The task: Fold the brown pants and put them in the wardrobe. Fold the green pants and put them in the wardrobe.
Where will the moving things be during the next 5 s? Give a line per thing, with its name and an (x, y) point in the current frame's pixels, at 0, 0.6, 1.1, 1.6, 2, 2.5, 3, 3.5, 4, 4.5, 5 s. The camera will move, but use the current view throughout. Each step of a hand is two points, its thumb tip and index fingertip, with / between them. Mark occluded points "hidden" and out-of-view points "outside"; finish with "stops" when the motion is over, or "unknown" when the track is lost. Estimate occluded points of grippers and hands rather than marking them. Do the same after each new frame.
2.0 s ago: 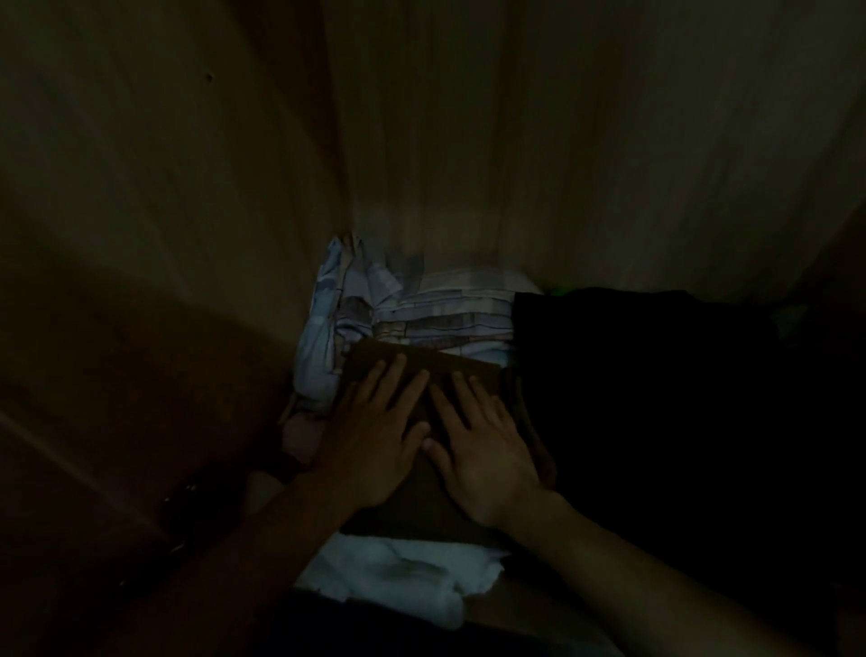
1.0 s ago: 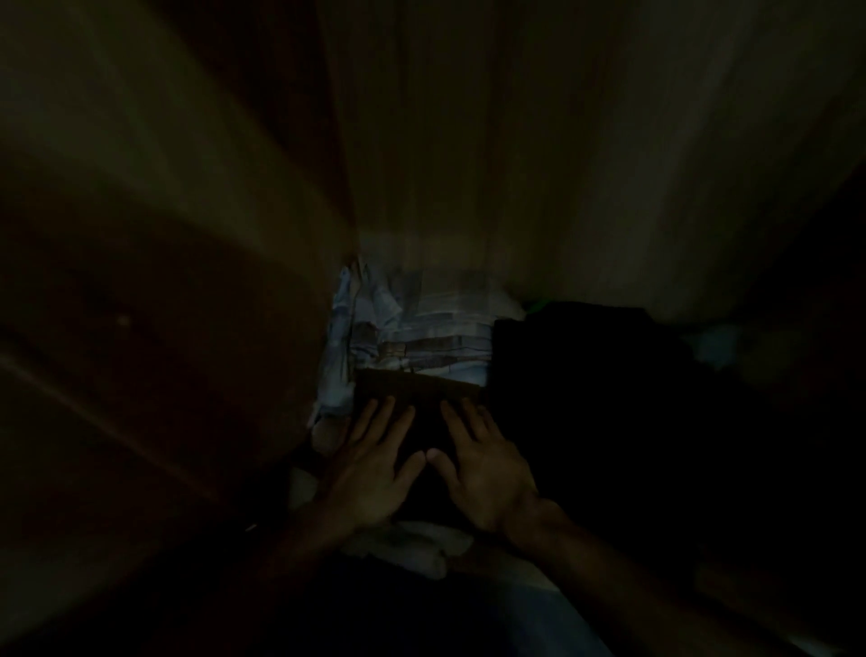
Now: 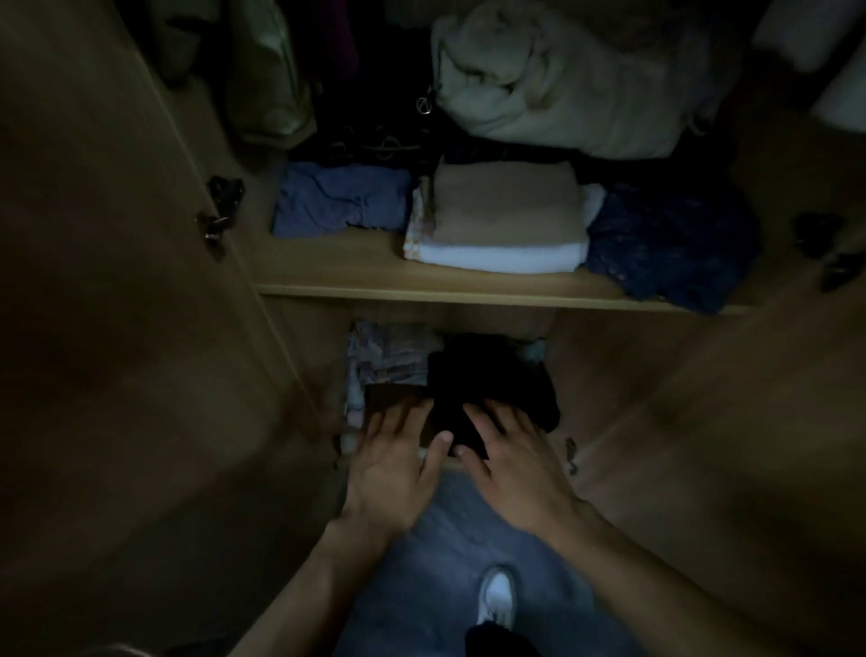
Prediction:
left hand: (443, 432)/(429, 401) outside/(630, 576) unknown
right hand: (459, 444)/(467, 403) outside/(710, 614) unknown

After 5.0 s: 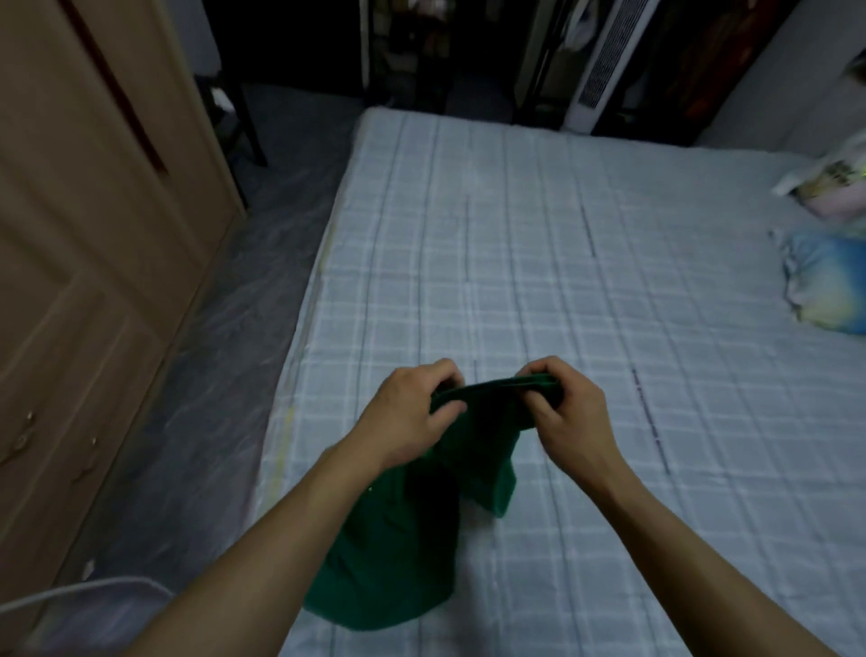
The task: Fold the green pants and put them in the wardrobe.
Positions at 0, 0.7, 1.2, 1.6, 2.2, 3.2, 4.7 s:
green pants: (419, 504) (618, 514) (512, 536) (512, 536) (512, 536) (491, 539) outside
left hand: (463, 407)/(459, 398) outside (762, 395)/(750, 398) (591, 366)/(588, 369) (448, 446)/(446, 446) (428, 462)/(431, 459) outside
right hand: (528, 394)/(519, 386) outside outside/(861, 454) (644, 423)/(634, 398) (540, 439)/(531, 424) (510, 445)/(492, 418) outside

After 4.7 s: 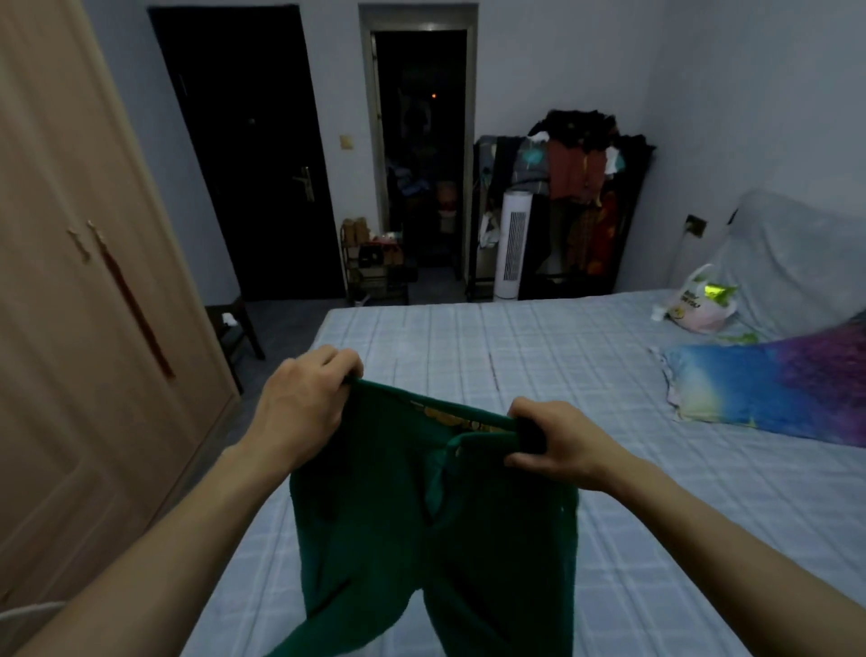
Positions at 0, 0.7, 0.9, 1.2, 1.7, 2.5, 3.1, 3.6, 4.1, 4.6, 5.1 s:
green pants: (433, 531) (348, 559) (349, 550) (345, 541) (354, 569) (419, 297) (416, 424) (407, 586) (396, 459) (407, 545) (395, 530)
left hand: (344, 385)/(353, 377) (249, 419)/(243, 413) (235, 427)/(233, 414) (211, 422)/(219, 414) (233, 459)/(235, 453) (299, 200)/(303, 193) (297, 411)/(300, 404) (301, 551)/(305, 549) (353, 470)/(348, 467) (374, 521)/(394, 529) (352, 537)/(360, 458)
right hand: (508, 461)/(518, 437) (486, 471)/(481, 464) (492, 435)/(483, 426) (498, 412)/(495, 400) (526, 473)/(528, 468) (527, 209)/(535, 200) (536, 400)/(534, 390) (524, 548)/(519, 535) (436, 462)/(442, 463) (376, 551)/(399, 533) (423, 505)/(405, 490)

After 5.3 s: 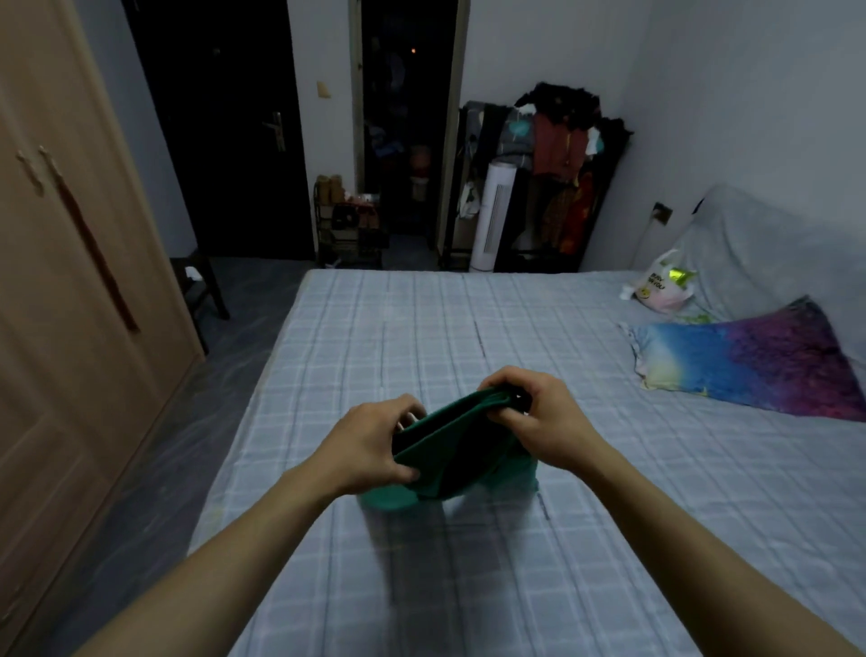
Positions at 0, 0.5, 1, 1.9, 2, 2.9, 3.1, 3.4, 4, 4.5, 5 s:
green pants: (453, 454) (447, 468) (428, 488) (437, 398) (434, 367) (406, 530) (418, 575) (418, 575) (418, 575) (418, 575) (410, 539)
left hand: (417, 475)/(423, 425) (397, 411)/(400, 396) (509, 453)/(506, 421) (443, 263)/(447, 246) (434, 205)/(438, 185) outside/(427, 653) outside (391, 644)/(389, 641) (355, 483)/(346, 489) (369, 446)/(363, 444) (379, 434)/(375, 428)
right hand: (496, 412)/(483, 398) (540, 401)/(541, 378) (705, 422)/(719, 380) (543, 252)/(549, 231) (542, 197)/(547, 177) (522, 627)/(521, 612) outside (501, 631)/(500, 607) (431, 472)/(439, 487) (418, 453)/(422, 449) (417, 439)/(422, 424)

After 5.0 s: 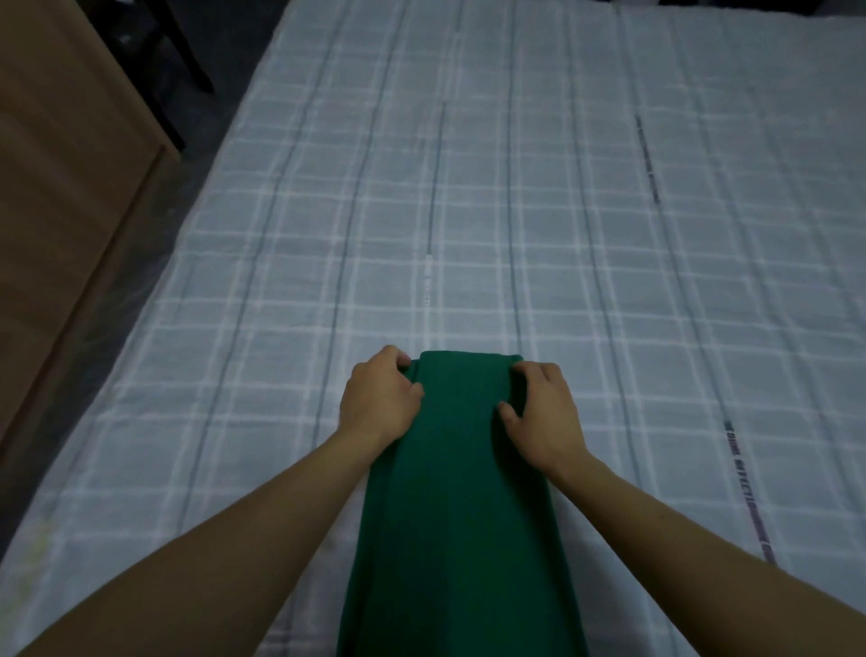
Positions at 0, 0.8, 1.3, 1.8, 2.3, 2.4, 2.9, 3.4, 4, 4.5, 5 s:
green pants: (460, 535) (457, 526) (460, 548) (464, 606) outside outside outside outside outside stops
left hand: (415, 382)/(408, 363) (411, 388)/(396, 346) (406, 388)/(396, 348) (406, 412)/(410, 392) outside outside outside outside outside outside outside
right hand: (501, 404)/(514, 366) (472, 401)/(490, 353) (496, 383)/(487, 338) (518, 414)/(512, 405) outside outside outside outside outside outside outside

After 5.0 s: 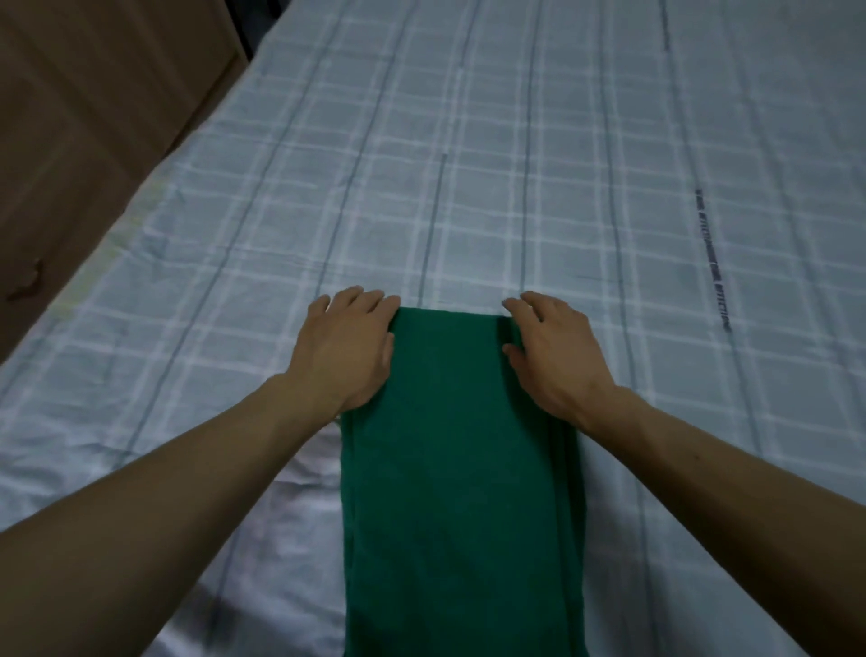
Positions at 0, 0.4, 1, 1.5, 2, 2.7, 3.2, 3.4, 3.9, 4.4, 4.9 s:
green pants: (460, 488) (460, 485) (462, 429) (465, 485) (458, 502) (458, 512) (454, 511) (452, 508) (466, 492) hidden hidden
left hand: (388, 332)/(393, 297) (382, 326)/(384, 316) (381, 272)/(386, 254) (338, 461)/(367, 432) outside/(354, 618) (394, 465)/(383, 387) (395, 438)/(395, 407) (397, 446)/(399, 409) (351, 472)/(353, 417) unknown
right hand: (508, 348)/(511, 307) (511, 344)/(508, 323) (541, 297)/(538, 278) (580, 477)/(567, 449) (533, 656)/(522, 599) (548, 468)/(580, 408) (513, 429)/(505, 401) (512, 437)/(504, 405) (564, 430)/(559, 415) unknown

